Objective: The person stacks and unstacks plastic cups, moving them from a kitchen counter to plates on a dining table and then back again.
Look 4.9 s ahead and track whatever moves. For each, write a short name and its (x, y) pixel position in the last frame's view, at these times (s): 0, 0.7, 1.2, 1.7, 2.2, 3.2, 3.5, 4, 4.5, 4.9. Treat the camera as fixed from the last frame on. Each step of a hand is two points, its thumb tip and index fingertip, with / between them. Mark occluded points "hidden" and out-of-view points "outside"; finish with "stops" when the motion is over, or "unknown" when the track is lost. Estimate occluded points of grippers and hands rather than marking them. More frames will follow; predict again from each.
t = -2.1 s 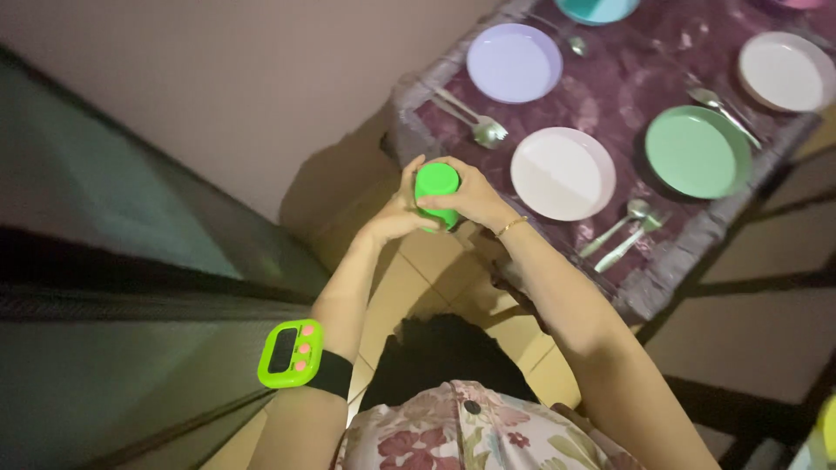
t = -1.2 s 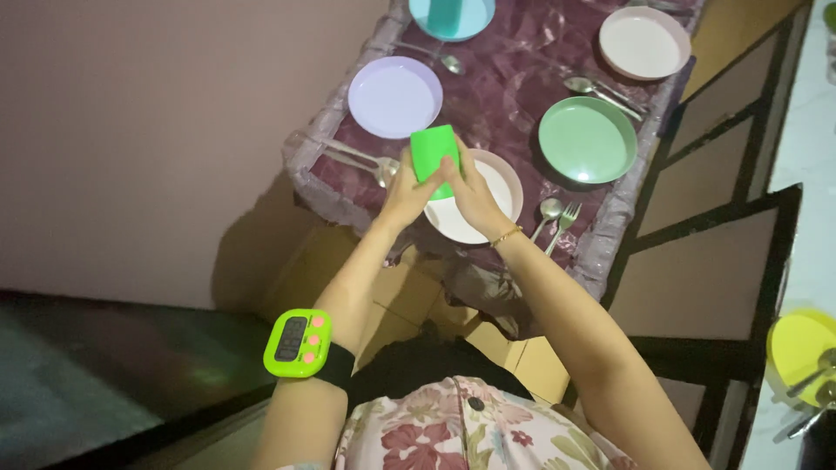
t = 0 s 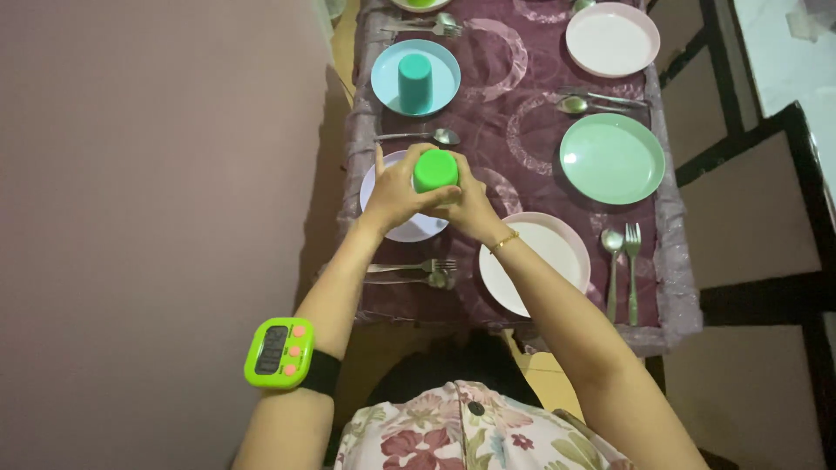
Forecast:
green plastic cup: (436, 174) (429, 164) (420, 171) (422, 176) (485, 170) (491, 204) (429, 205) (404, 206) (404, 214) (405, 213)
left hand: (457, 195)/(435, 148) (432, 193)/(420, 145) (421, 210)/(413, 144) (428, 207)/(409, 156) (485, 207)/(467, 160) (517, 228)/(480, 184) (456, 224)/(416, 184) (412, 231)/(390, 185) (419, 242)/(388, 193) (422, 246)/(380, 188)
right hand: (421, 207)/(442, 154) (412, 201)/(434, 141) (402, 195)/(418, 143) (403, 172)/(418, 153) (460, 182)/(477, 160) (503, 237)/(489, 187) (442, 231)/(431, 179) (412, 228)/(402, 178) (412, 237)/(400, 187) (418, 241)/(411, 181)

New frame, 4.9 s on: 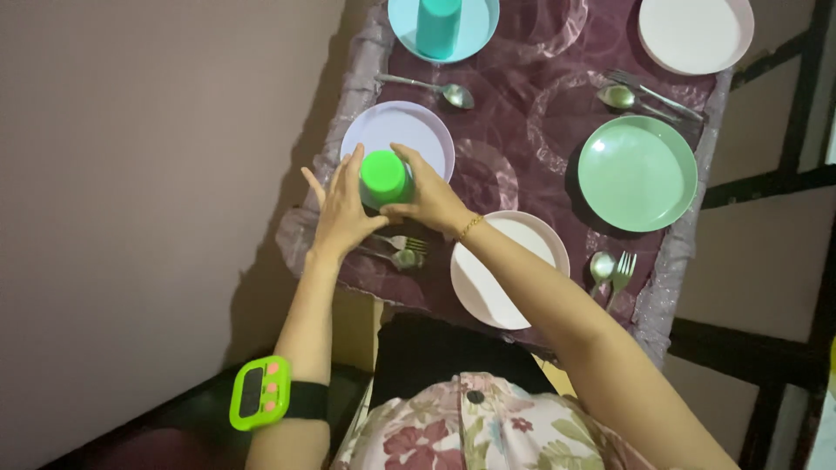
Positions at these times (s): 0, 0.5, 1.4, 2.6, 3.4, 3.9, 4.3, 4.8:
left hand: (391, 222)/(357, 147) (428, 226)/(407, 147) (764, 330)/(825, 265) outside outside outside outside outside
right hand: (386, 218)/(395, 147) (423, 216)/(445, 146) (755, 310)/(818, 262) outside outside outside outside outside

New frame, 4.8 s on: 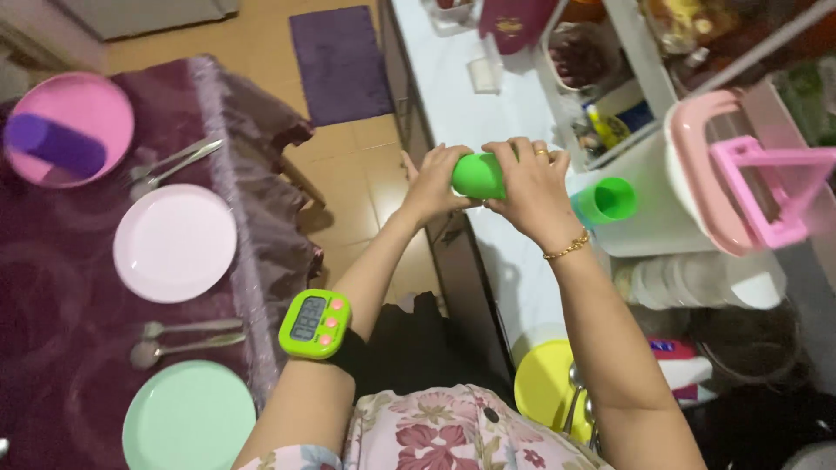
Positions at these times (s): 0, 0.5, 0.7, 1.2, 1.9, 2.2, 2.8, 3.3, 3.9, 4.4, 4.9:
green plastic cup: (481, 176) (381, 167) (352, 129) (275, 48) outside outside outside outside outside outside outside
left hand: (480, 207)/(470, 155) (401, 191)/(390, 150) (379, 150)/(362, 115) (289, 35)/(270, 58) outside outside outside outside outside outside outside
right hand: (488, 205)/(486, 150) (391, 195)/(382, 144) (357, 158)/(352, 106) (293, 102)/(302, 42) outside outside outside outside outside outside outside

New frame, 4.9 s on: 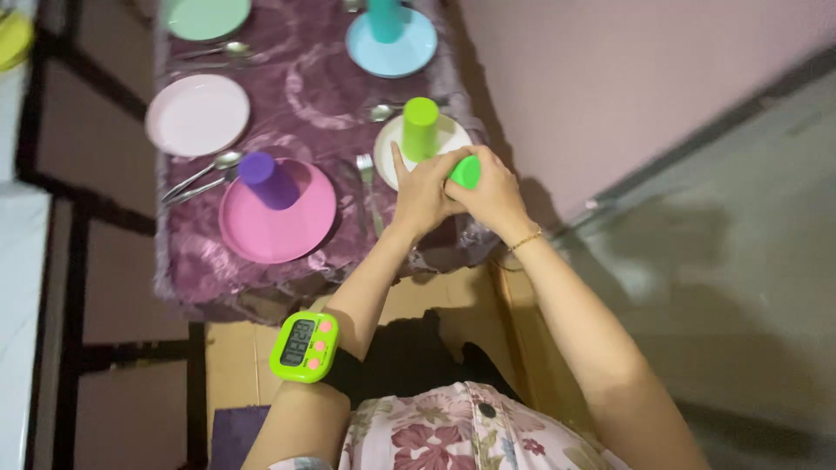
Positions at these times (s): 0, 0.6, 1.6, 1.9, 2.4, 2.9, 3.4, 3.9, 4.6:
green plastic cup: (465, 172) (383, 198) (127, 332) (30, 370) (9, 292) outside outside outside outside
left hand: (475, 202)/(467, 152) (394, 202)/(369, 174) (81, 338)/(101, 308) outside/(34, 343) outside/(11, 272) (4, 212)/outside outside (30, 17)/outside outside
right hand: (448, 183)/(466, 150) (389, 237)/(386, 171) (134, 380)/(112, 314) (35, 412)/(24, 348) outside outside outside outside outside

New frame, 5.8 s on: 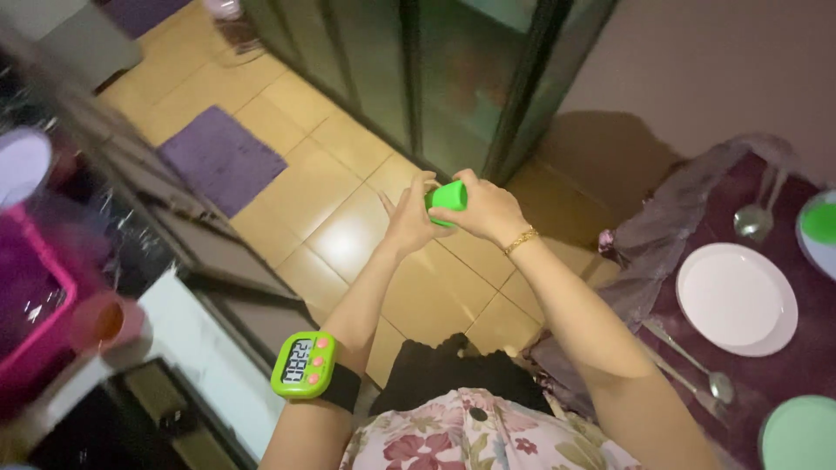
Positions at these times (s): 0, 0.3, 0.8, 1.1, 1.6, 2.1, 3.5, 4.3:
green plastic cup: (447, 201) (491, 175) (589, 127) (651, 115) (720, 139) (753, 267) (743, 319) (750, 313)
left hand: (455, 232)/(432, 176) (499, 204)/(486, 148) (583, 144)/(595, 89) (626, 133)/(651, 86) (702, 149)/(750, 111) (704, 262)/(780, 251) (704, 304)/(800, 321) (715, 352)/(821, 403)
right hand: (434, 214)/(454, 180) (479, 181)/(484, 159) (584, 113)/(587, 112) (651, 91)/(676, 95) (722, 118)/(751, 119) (741, 223)/(805, 263) (725, 290)/(811, 342) (732, 350)/(805, 410)

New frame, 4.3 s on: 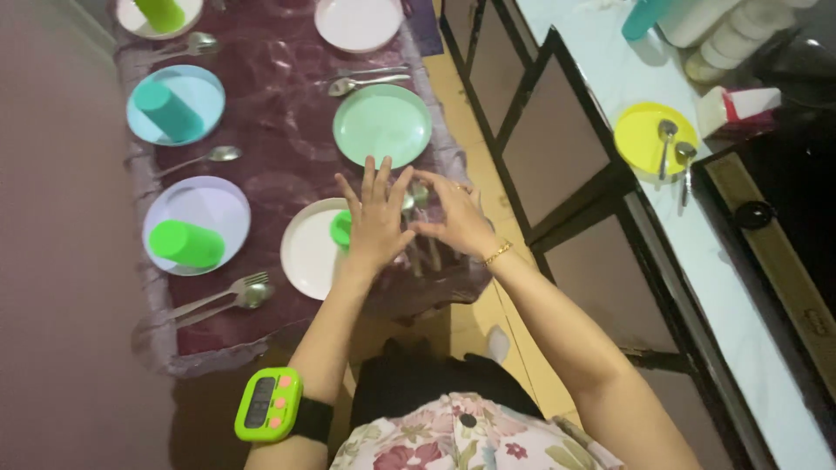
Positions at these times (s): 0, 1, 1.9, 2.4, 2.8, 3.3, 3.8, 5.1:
left hand: (418, 230)/(410, 169) (581, 164)/(585, 127) (532, 58)/(521, 32) outside outside outside outside outside
right hand: (415, 227)/(418, 171) (590, 150)/(602, 109) (519, 49)/(515, 36) outside outside outside outside outside

